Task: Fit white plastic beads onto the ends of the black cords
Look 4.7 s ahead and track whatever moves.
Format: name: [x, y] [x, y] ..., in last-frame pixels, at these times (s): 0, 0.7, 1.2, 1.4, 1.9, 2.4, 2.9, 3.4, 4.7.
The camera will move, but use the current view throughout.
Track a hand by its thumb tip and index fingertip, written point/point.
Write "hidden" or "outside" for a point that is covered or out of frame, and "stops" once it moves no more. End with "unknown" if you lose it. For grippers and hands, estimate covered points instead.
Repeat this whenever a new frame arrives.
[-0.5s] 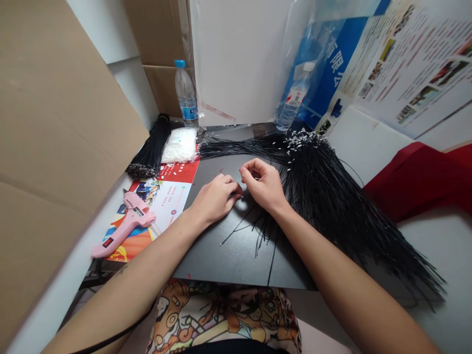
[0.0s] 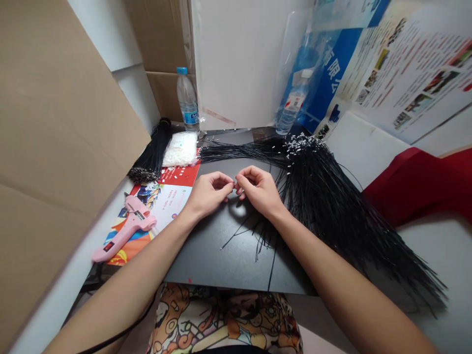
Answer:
left hand: [236, 185]/[233, 187] [238, 181]/[235, 178] stops

